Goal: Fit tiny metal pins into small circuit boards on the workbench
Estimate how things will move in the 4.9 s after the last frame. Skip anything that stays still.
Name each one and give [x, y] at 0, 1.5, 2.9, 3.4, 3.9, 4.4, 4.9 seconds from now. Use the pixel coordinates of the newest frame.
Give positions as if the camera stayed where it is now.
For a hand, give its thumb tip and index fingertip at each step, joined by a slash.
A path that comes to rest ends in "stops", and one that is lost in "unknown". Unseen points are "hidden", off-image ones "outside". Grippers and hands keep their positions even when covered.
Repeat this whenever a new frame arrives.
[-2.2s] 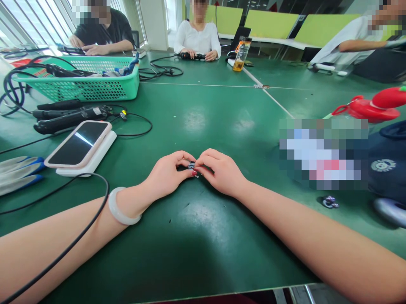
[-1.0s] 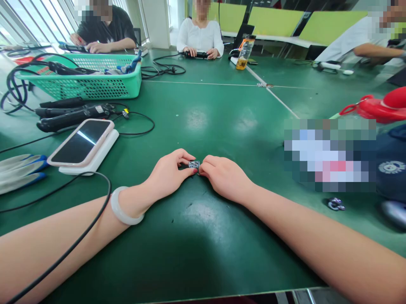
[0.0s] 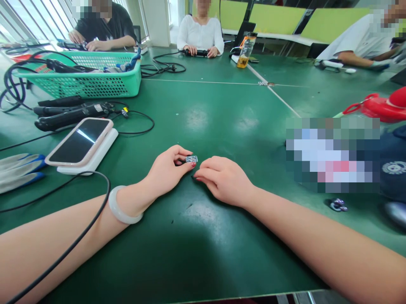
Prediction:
small circuit board: [192, 160] [196, 162] [198, 171] [197, 165] [191, 162] hidden hidden
left hand: [197, 164]/[193, 157] [202, 166]/[195, 160] [204, 178]/[199, 169] [202, 169]/[200, 160] [193, 162]/[198, 153] [144, 151]/[146, 146] [144, 145]/[147, 142]
right hand: [198, 176]/[195, 177] [208, 164]/[202, 160] [204, 169]/[205, 172] [202, 170]/[204, 166] [201, 167]/[204, 169] [208, 159]/[209, 166] [209, 160]/[208, 164]

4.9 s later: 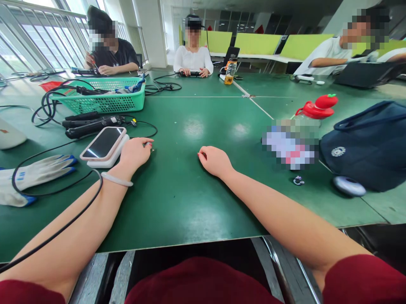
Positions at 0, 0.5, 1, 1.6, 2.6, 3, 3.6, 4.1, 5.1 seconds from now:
left hand: [151, 144]/[153, 143] [175, 149]/[178, 147] [181, 151]/[184, 150] [190, 158]/[194, 158] [191, 165]/[195, 154] [193, 166]/[197, 155] [191, 164]/[195, 154] [188, 159]/[189, 154] [193, 169]/[191, 162]
right hand: [200, 153]/[201, 157] [196, 154]/[199, 158] [201, 161]/[200, 158] [207, 176]/[201, 166] [198, 160]/[197, 158] [196, 162]/[198, 155] [196, 162]/[196, 156] [206, 168]/[207, 169] [195, 162]/[195, 166]

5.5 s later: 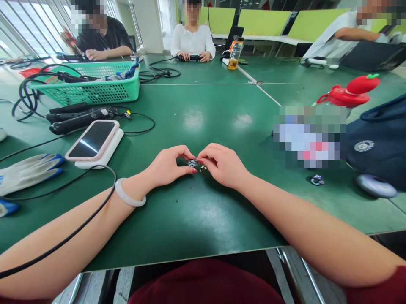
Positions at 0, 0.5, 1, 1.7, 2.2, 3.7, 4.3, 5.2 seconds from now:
right hand: [201, 160]/[198, 164] [203, 167]/[203, 169] [204, 169]/[204, 171] [205, 166]/[205, 169] [202, 160]/[200, 165] [200, 162]/[196, 164] [200, 159]/[194, 162] [200, 161]/[189, 156]

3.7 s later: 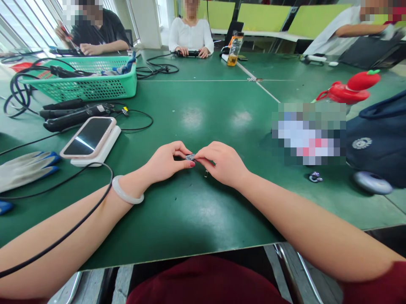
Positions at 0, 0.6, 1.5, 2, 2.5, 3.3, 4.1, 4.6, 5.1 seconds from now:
tiny metal pin: [206, 174] [206, 174] [206, 174] [206, 174] [206, 174] [206, 175] [203, 165] [204, 164] [205, 162]
right hand: [199, 158]/[195, 161] [200, 156]/[193, 158] [199, 158]/[189, 152] [197, 158]/[193, 157] [197, 159]/[193, 157] [208, 174]/[206, 173] [204, 161]/[205, 166] [206, 170]/[207, 169] [209, 158]/[210, 162]

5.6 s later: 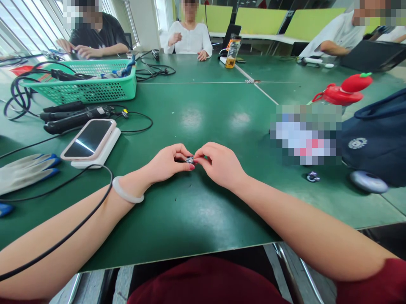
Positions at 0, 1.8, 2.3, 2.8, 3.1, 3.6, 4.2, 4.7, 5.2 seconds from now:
small circuit board: [190, 160] hidden hidden [136, 138] [146, 140] [188, 159] [190, 161] [184, 154] [193, 160]
right hand: [197, 159]/[195, 163] [202, 151]/[198, 155] [202, 152]/[199, 156] [202, 153]/[199, 158] [201, 154]/[198, 159] [207, 149]/[205, 153] [207, 170]/[205, 169] [205, 157]/[202, 153] [201, 159]/[198, 150]

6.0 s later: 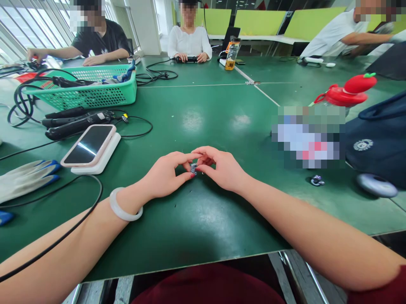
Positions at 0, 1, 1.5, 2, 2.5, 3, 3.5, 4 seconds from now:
small circuit board: [193, 169] [187, 162] [190, 168] [187, 165] [186, 163] [187, 164] [189, 169] [189, 169]
left hand: [193, 174]/[201, 157] [189, 166]/[193, 157] [196, 175]/[194, 167] [190, 169]/[189, 162] [189, 167]/[188, 161] [189, 169]/[188, 162] [193, 175]/[188, 168] [193, 175]/[188, 169]
right hand: [198, 167]/[191, 156] [201, 164]/[202, 169] [195, 169]/[194, 173] [200, 169]/[197, 168] [196, 169]/[196, 171] [200, 170]/[200, 173] stops

